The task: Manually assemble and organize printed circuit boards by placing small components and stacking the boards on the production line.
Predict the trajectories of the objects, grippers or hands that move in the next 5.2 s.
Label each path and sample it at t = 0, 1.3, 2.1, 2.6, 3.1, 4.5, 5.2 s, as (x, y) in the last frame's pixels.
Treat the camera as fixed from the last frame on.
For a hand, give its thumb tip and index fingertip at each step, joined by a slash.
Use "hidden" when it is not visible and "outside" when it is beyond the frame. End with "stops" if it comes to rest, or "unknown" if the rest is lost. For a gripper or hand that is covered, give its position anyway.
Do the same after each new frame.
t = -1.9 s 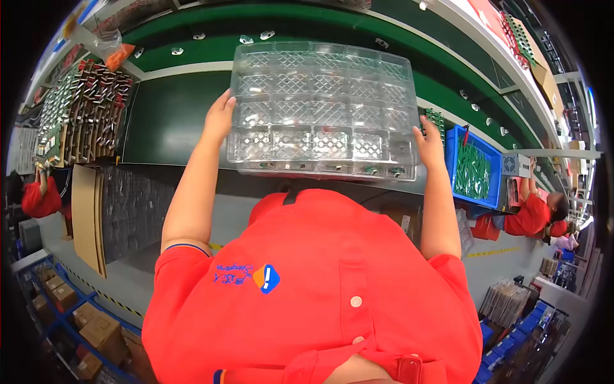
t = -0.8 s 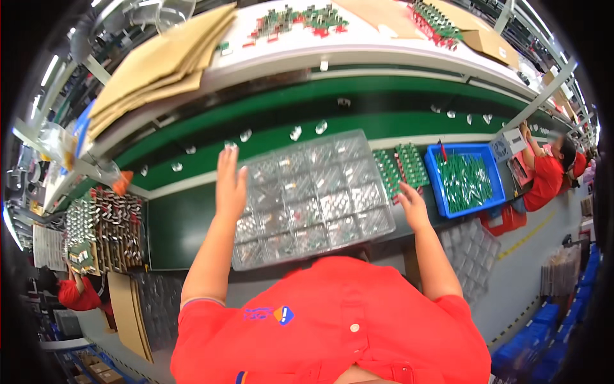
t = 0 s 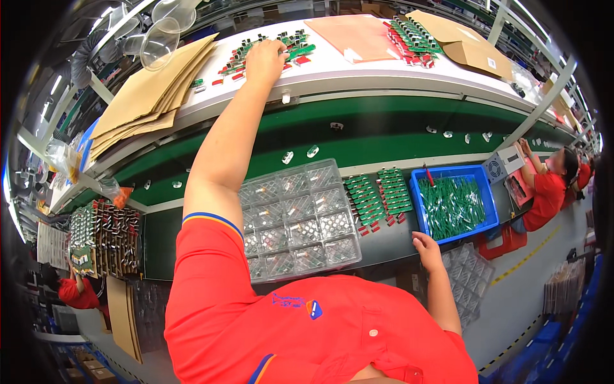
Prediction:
green circuit board panel: (365, 202) (365, 202) (365, 202) (365, 202) (363, 213) (187, 286) (182, 294)
small green circuit board: (282, 52) (225, 211) (219, 210) stops
small green circuit board: hidden (255, 258) (221, 234) stops
left hand: (286, 53)/(281, 49) (224, 214)/(224, 204) (186, 262)/(186, 254) (230, 232)/(227, 218) (265, 255)/(259, 241) (232, 262)/(233, 250) (214, 260)/(229, 250)
right hand: (415, 241)/(414, 235) (259, 259)/(260, 257) (360, 159)/(365, 156) (374, 189)/(373, 189) (367, 194)/(365, 195) (265, 245)/(267, 248) (258, 238)/(260, 243)

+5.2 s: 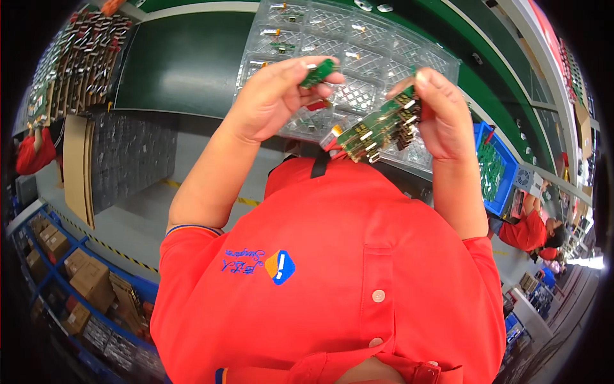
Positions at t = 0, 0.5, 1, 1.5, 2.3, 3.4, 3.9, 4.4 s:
green circuit board panel: (382, 127) (388, 115) (413, 134) (419, 130) (416, 105) (413, 113) (424, 109) (448, 130)
small green circuit board: (317, 74) (260, 110) stops
small green circuit board: hidden hidden (322, 114) (308, 117) stops
small green circuit board: hidden hidden hidden (400, 118) (314, 79) stops
small green circuit board: hidden hidden hidden hidden (404, 93) hidden (323, 45) (323, 45)
small green circuit board: hidden hidden hidden hidden hidden (371, 54) (328, 16) (328, 16)
small green circuit board: hidden hidden hidden hidden hidden hidden (410, 108) (374, 25)
left hand: (303, 64)/(331, 62) (336, 117)/(340, 90) (323, 118)/(332, 107) (405, 116)/(408, 112) (401, 82)/(408, 86) (368, 32)/(385, 49) (418, 96)/(418, 101) (390, 27)/(390, 19)
right hand: (421, 78)/(411, 84) (439, 80)/(429, 87) (465, 103)/(452, 106) (467, 104)/(453, 104) (470, 86)/(446, 71) (448, 99)/(430, 86) (458, 107)/(443, 94) (480, 133)/(469, 116)

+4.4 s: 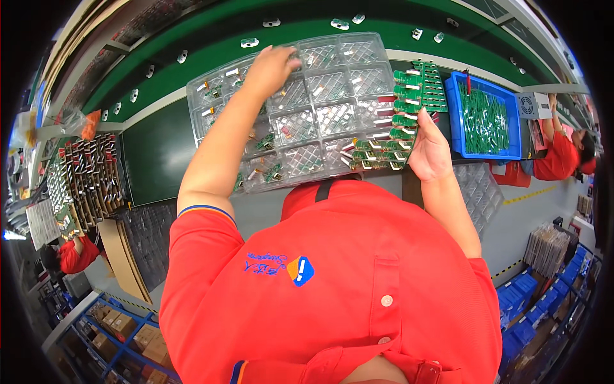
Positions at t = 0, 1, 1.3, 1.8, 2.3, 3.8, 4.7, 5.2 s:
green circuit board panel: (398, 123) (392, 130) (390, 122) (388, 121) (384, 121) (402, 141) (409, 120) (399, 132)
small green circuit board: (291, 58) (284, 70) stops
small green circuit board: hidden hidden (360, 157) (306, 135) (304, 129) stops
small green circuit board: hidden hidden hidden hidden (354, 182) (326, 151) stops
small green circuit board: hidden hidden hidden hidden hidden (381, 84) (336, 58) (336, 58)
left hand: (296, 57)/(295, 48) (311, 104)/(305, 89) (370, 158)/(369, 149) (318, 134)/(312, 118) (349, 166)/(365, 178) (378, 76)/(385, 78) (380, 54)/(377, 40) (375, 87)/(382, 92)
right hand: (424, 110)/(406, 99) (413, 112)/(393, 105) (411, 109)/(394, 102) (409, 108)/(389, 101) (402, 109)/(385, 103) (412, 113)/(402, 114) (421, 94)/(416, 95) (396, 97)/(391, 100)

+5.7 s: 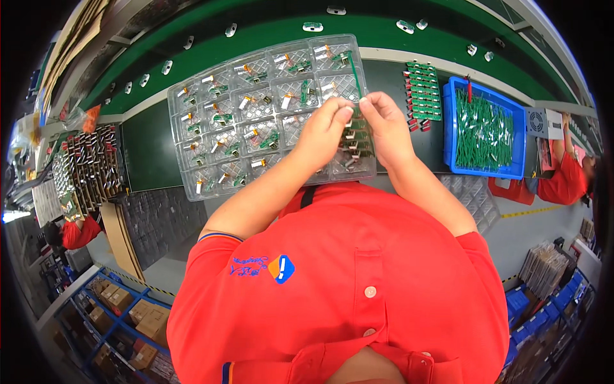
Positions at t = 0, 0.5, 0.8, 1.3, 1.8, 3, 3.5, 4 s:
green circuit board panel: (357, 132) (368, 150) (371, 147) (349, 156) (358, 161) (352, 143) (368, 127) (400, 126)
small green circuit board: (351, 111) (358, 102) (353, 97) (347, 88) stops
small green circuit board: hidden hidden hidden (326, 120) (309, 124) stops
small green circuit board: hidden hidden hidden hidden (355, 142) (353, 119) stops
small green circuit board: hidden hidden hidden hidden hidden hidden (358, 158) (369, 165)
left hand: (349, 111)/(350, 108) (351, 97)/(365, 102) (367, 94)/(366, 78) (322, 124)/(330, 118) (349, 137)/(360, 141) (319, 166)/(320, 145) (355, 155)/(362, 153) (365, 146)/(381, 162)
right hand: (361, 104)/(360, 105) (381, 125)/(368, 128) (388, 134)/(381, 132) (361, 131)/(354, 130) (368, 132)/(364, 130) (360, 117)/(354, 116) (370, 125)/(366, 125) (400, 132)/(393, 131)

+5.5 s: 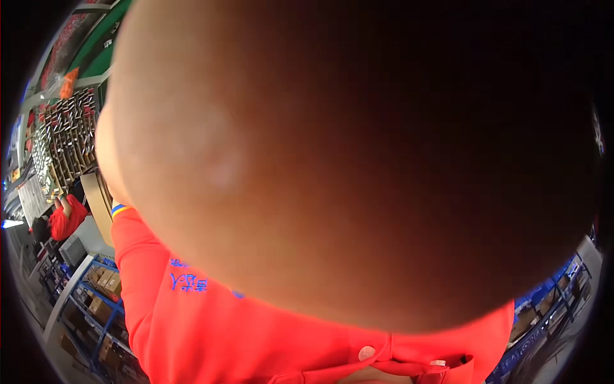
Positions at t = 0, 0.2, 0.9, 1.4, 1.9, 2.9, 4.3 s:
clear plastic compartment tray: (472, 145) (472, 145) (472, 145) (472, 145) (472, 145) (472, 145) (475, 178)
right hand: (397, 104)/(398, 93) (394, 106)/(395, 84) (401, 99)/(400, 80) (401, 98)/(401, 83) (399, 90)/(399, 74) (395, 96)/(395, 88) (429, 206)/(427, 201)

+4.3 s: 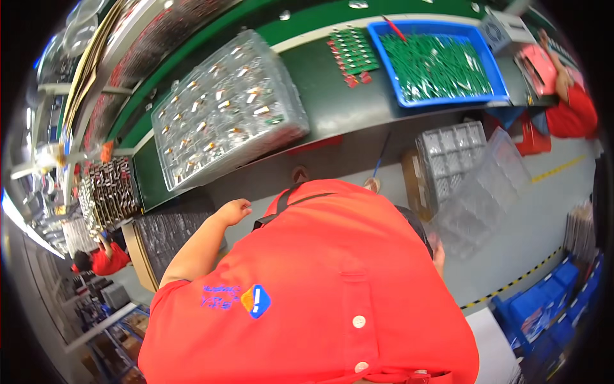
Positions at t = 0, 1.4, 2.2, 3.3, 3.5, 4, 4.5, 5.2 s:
clear plastic compartment tray: (480, 195) (181, 132) (214, 112) (234, 114) stops
small green circuit board: hidden hidden hidden (183, 64) (218, 138) (166, 113) (173, 111) (173, 111)
small green circuit board: hidden hidden hidden (189, 52) (215, 136) (192, 148) (172, 134) (175, 128)
left hand: (248, 210)/(247, 204) (170, 148)/(174, 140) (150, 115)/(142, 104) (167, 70)/(168, 64) (208, 138)/(214, 133) (164, 121)/(164, 112) (151, 164)/(155, 155) (149, 155)/(152, 148)
right hand: (437, 241)/(435, 236) (319, 72)/(323, 66) (311, 72)/(315, 65) (265, 84)/(265, 65) (215, 130)/(216, 115) (189, 149)/(195, 148) (174, 147)/(173, 133) (365, 46)/(372, 47)

